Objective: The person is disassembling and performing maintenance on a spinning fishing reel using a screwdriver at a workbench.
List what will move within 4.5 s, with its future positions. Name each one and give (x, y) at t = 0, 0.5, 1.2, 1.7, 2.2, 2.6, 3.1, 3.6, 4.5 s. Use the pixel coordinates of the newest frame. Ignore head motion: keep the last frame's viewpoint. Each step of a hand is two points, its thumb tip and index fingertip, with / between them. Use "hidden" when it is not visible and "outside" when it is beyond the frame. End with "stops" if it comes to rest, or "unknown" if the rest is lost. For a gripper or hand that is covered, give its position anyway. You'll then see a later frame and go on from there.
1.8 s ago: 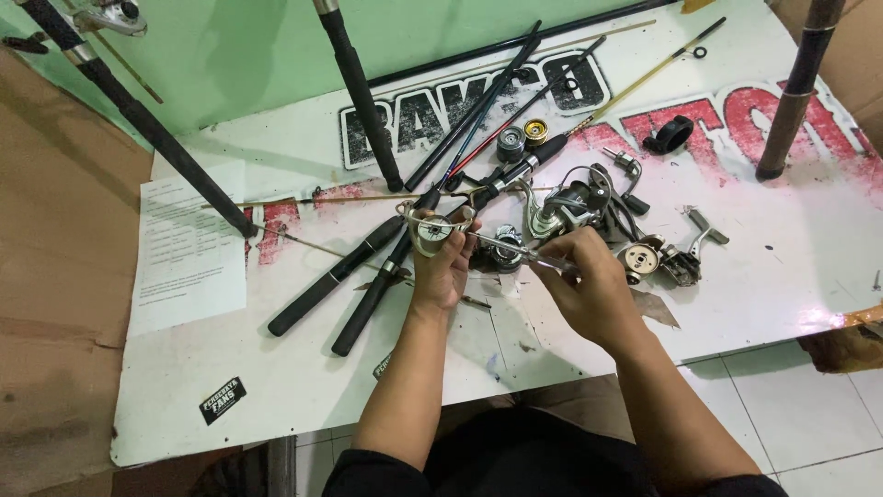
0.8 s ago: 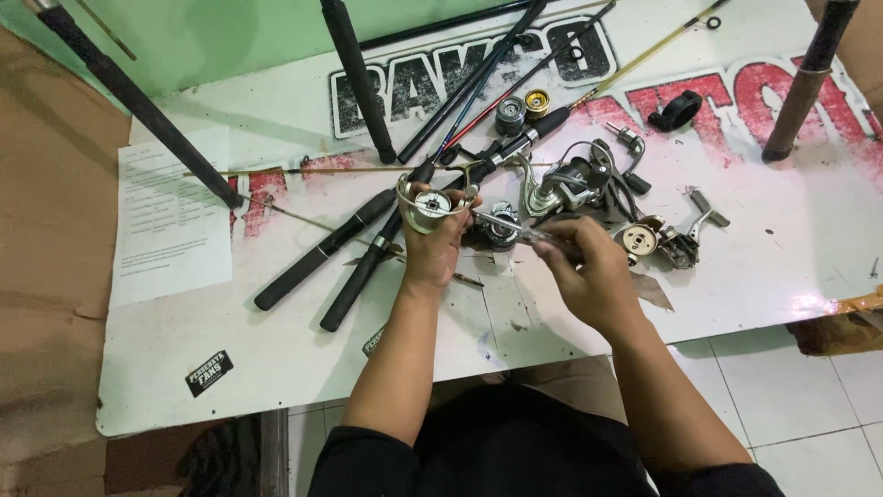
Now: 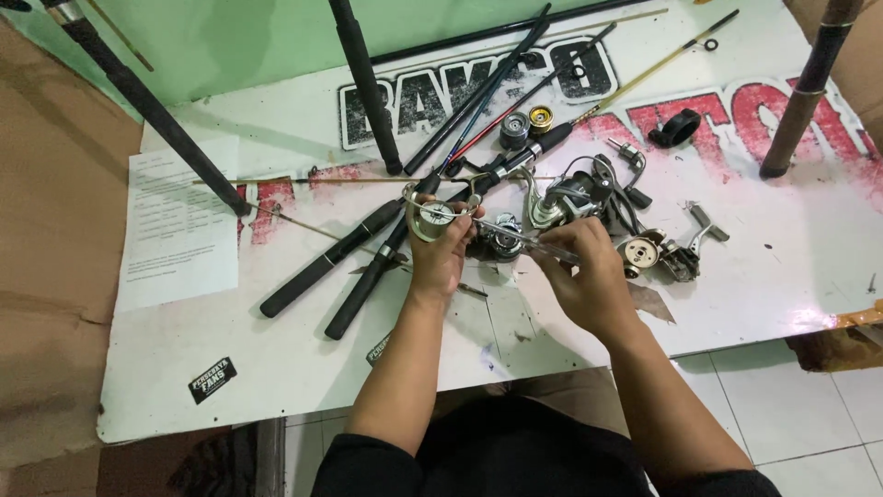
silver reel rotor with bail wire: (436, 218) (436, 216) (441, 213) (439, 211) (439, 213) (444, 215) (438, 212) (428, 214) (478, 265)
clear-handled screwdriver: (530, 242) (529, 246) (531, 249) (528, 246) (517, 245) (520, 252) (507, 247) (556, 213) (559, 208)
left hand: (464, 219)/(429, 198) (469, 219)/(434, 197) (472, 218)/(438, 198) (470, 215)/(438, 197) (468, 215)/(437, 197) (477, 219)/(444, 199) (466, 215)/(448, 201) (428, 220)/(424, 197) (479, 287)/(463, 238)
right hand: (537, 247)/(545, 234) (536, 253)/(543, 242) (535, 258)/(544, 244) (526, 255)/(531, 235) (526, 253)/(531, 253) (518, 260)/(527, 250) (511, 262)/(523, 251) (564, 246)/(560, 213) (535, 237)/(546, 240)

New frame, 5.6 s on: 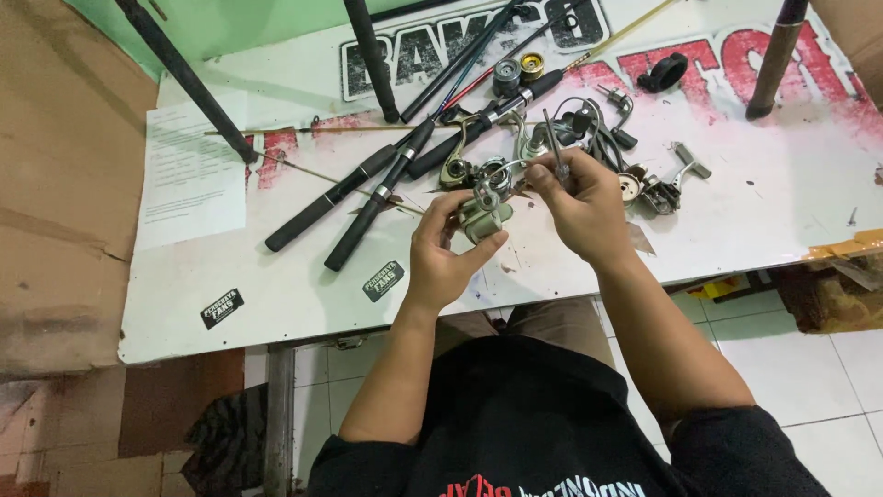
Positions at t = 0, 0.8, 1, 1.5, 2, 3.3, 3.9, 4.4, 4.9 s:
silver reel rotor with bail wire: (483, 214) (488, 168) (487, 163) (448, 133) (437, 149) (431, 151) stops
clear-handled screwdriver: (555, 149) (559, 128) (555, 119) (529, 159) (487, 159) (480, 167) (486, 170) stops
left hand: (509, 237)/(476, 197) (464, 163)/(471, 154) (446, 147)/(479, 145) (433, 125)/(444, 106) (423, 139)/(425, 121) (444, 144)/(418, 129) stops
right hand: (532, 170)/(531, 164) (544, 143)/(539, 156) (536, 136)/(531, 146) (534, 163)/(530, 137) (489, 171)/(482, 152) (490, 181)/(483, 167) (493, 177)/(496, 172) (492, 181)/(498, 171) (491, 180)/(491, 164)

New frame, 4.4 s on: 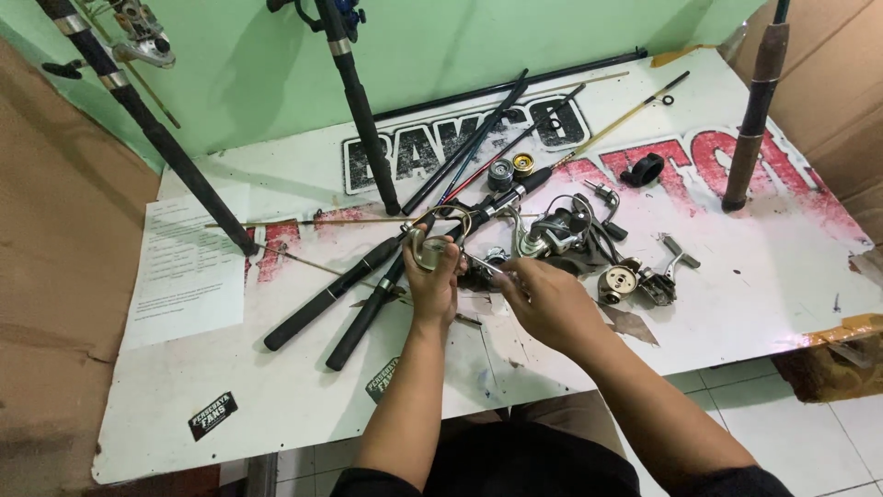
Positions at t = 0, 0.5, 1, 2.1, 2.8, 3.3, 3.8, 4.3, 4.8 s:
right hand: (502, 281)/(506, 270) (501, 280)/(501, 265) (510, 273)/(508, 266) (508, 271)/(505, 253) (503, 268)/(505, 250) (505, 270)/(508, 250) (506, 273)/(508, 255) (508, 269)/(508, 250) (512, 270)/(513, 247)

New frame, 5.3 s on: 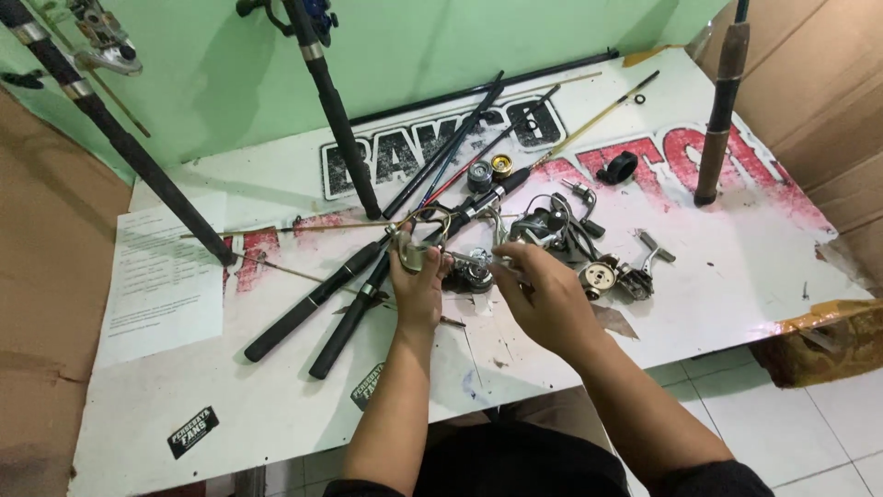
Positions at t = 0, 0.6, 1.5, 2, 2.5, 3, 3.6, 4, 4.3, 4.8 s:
right hand: (493, 264)/(494, 245) (497, 267)/(500, 254) (499, 271)/(495, 257) (499, 270)/(508, 266) (493, 278)/(498, 267) (498, 267)/(502, 255) (496, 269)/(497, 259) (494, 278)/(497, 260) (491, 271)/(502, 266) (489, 271)/(498, 270)

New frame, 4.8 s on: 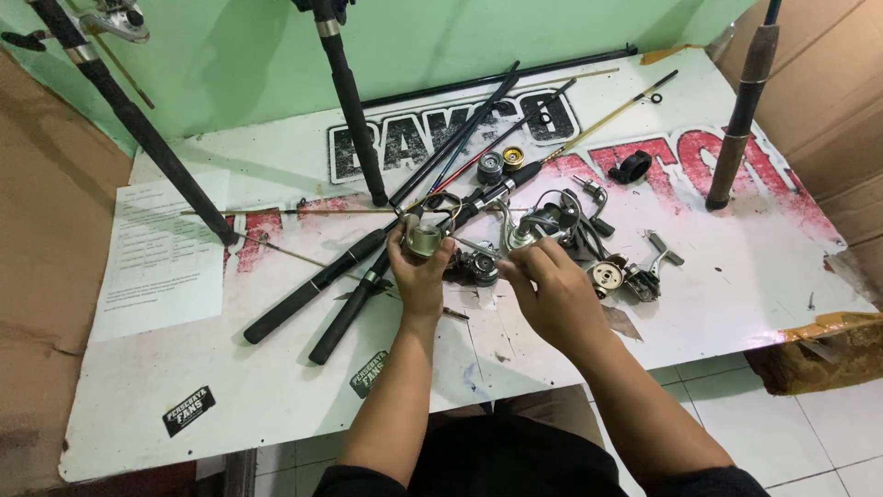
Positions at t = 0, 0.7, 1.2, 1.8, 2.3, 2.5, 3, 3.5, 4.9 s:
clear-handled screwdriver: (497, 258) (493, 253) (494, 257) (494, 259) (499, 264) (496, 263) (501, 266) (501, 263) (528, 259)
left hand: (452, 242)/(407, 225) (452, 240)/(407, 218) (458, 247)/(413, 221) (463, 250)/(414, 223) (462, 251)/(413, 227) (462, 251)/(414, 227) (467, 250)/(414, 227) (467, 249)/(415, 225) (394, 227)/(435, 210)
right hand: (501, 262)/(509, 261) (500, 260)/(507, 253) (498, 260)/(505, 256) (494, 269)/(505, 264) (501, 273)/(508, 267) (500, 268)/(508, 264) (501, 277)/(509, 264) (503, 264)/(509, 264) (532, 287)/(535, 256)

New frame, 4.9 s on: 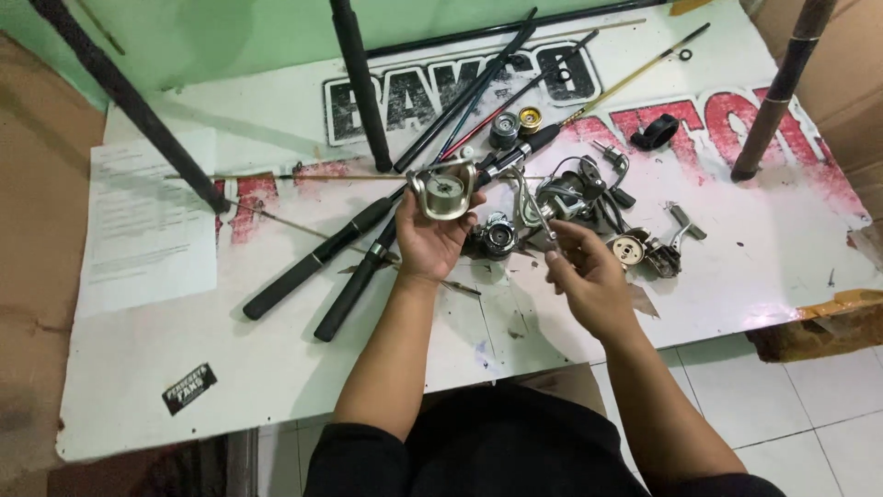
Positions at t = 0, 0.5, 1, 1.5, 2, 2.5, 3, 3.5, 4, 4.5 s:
silver reel rotor with bail wire: (444, 192) (451, 203) (468, 211) (490, 228) (451, 201) (445, 202) (437, 196) (442, 198) (500, 219) (511, 226)
clear-handled screwdriver: (546, 228) (539, 221) (504, 239) (551, 175) (545, 214) (519, 236) (554, 220) (532, 245) hidden hidden
left hand: (401, 190)/(445, 171) (414, 190)/(458, 182) (424, 199)/(471, 185) (466, 222)/(501, 209) (420, 188)/(461, 182) (409, 189)/(455, 188) (404, 187)/(440, 181) (415, 192)/(437, 181) (504, 239)/(496, 201) (512, 245)/(511, 198)
right hand: (551, 258)/(554, 224) (536, 247)/(541, 220) (487, 251)/(497, 241) (530, 192)/(539, 208) (541, 229)/(545, 205) (531, 247)/(524, 235) (549, 240)/(562, 220) (534, 247)/(526, 230) (506, 244)/(536, 201) (511, 246)/(527, 226)

